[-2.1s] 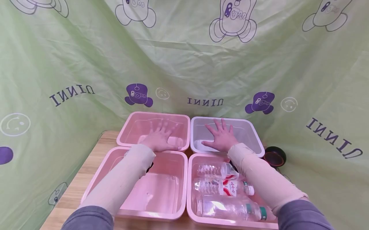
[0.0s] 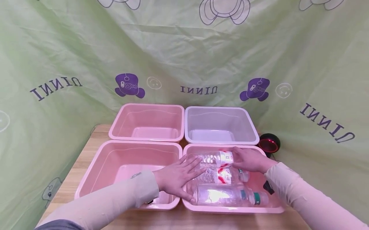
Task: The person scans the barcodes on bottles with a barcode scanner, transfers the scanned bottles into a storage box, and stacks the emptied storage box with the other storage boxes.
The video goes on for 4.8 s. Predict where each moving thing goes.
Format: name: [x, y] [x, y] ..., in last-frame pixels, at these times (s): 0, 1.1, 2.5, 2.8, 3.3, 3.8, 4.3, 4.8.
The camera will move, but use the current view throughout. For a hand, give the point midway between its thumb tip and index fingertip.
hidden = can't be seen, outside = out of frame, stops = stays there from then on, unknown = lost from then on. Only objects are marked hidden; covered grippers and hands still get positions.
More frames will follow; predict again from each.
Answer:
clear bottle with red-and-white label: [218, 159] [219, 152] [275, 124] [285, 127] [285, 131] [292, 135] [280, 148] [273, 152]
left hand: [200, 186] [198, 186] [197, 185] [196, 183] [194, 181] unknown
right hand: [230, 160] [239, 144] [301, 119] [308, 121] [305, 125] [310, 130] [295, 140] [286, 142]

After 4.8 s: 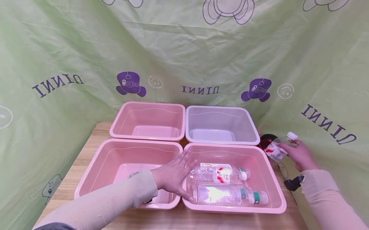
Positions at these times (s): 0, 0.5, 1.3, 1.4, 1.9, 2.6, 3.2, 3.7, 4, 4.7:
clear bottle with red-and-white label: [274, 153] [276, 147] [289, 123] [284, 123] [257, 128] [232, 128] [226, 129] [215, 135] [213, 133] [213, 133]
right hand: [287, 143] [290, 136] [309, 116] [304, 116] [274, 121] [246, 122] [241, 124] [239, 127] [238, 133] [231, 168]

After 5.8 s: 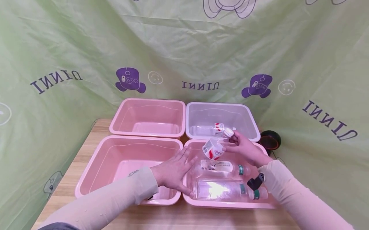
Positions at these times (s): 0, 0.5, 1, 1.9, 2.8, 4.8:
clear bottle with red-and-white label: [212, 152] [209, 153] [221, 146] [262, 118] [289, 128] hidden
right hand: [224, 145] [219, 146] [233, 139] [281, 117] [309, 123] unknown

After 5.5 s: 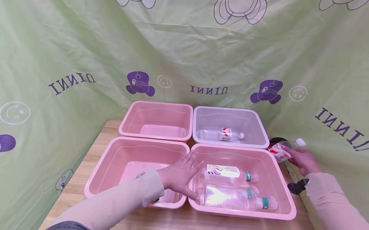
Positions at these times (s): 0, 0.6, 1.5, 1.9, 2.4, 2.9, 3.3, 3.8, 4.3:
clear bottle with red-and-white label: [278, 153] [292, 143] [254, 134] [237, 130] [228, 128] [220, 133] stops
right hand: [286, 151] [313, 138] unknown

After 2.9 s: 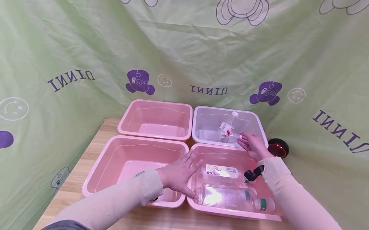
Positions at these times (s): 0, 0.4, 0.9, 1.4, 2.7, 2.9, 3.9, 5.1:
large clear bottle with green neck band: [233, 198] [233, 198] [233, 198] [233, 198] [224, 184] [225, 177] [224, 168] [273, 137]
right hand: [241, 133] [246, 136] [241, 146] [237, 167] [249, 174] [248, 164] [243, 151] [303, 131]

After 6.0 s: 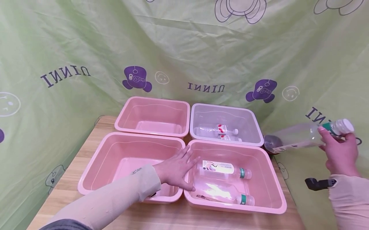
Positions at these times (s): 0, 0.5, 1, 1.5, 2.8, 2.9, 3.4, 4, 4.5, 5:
large clear bottle with green neck band: [301, 137] [295, 144] [289, 146] [283, 149] [274, 120] [268, 119] [235, 116] [216, 114] [203, 115] [181, 121]
right hand: [328, 129] [318, 134] [309, 137] [301, 140] [296, 107] [290, 107] [259, 105] [238, 106] [225, 109] [208, 117]

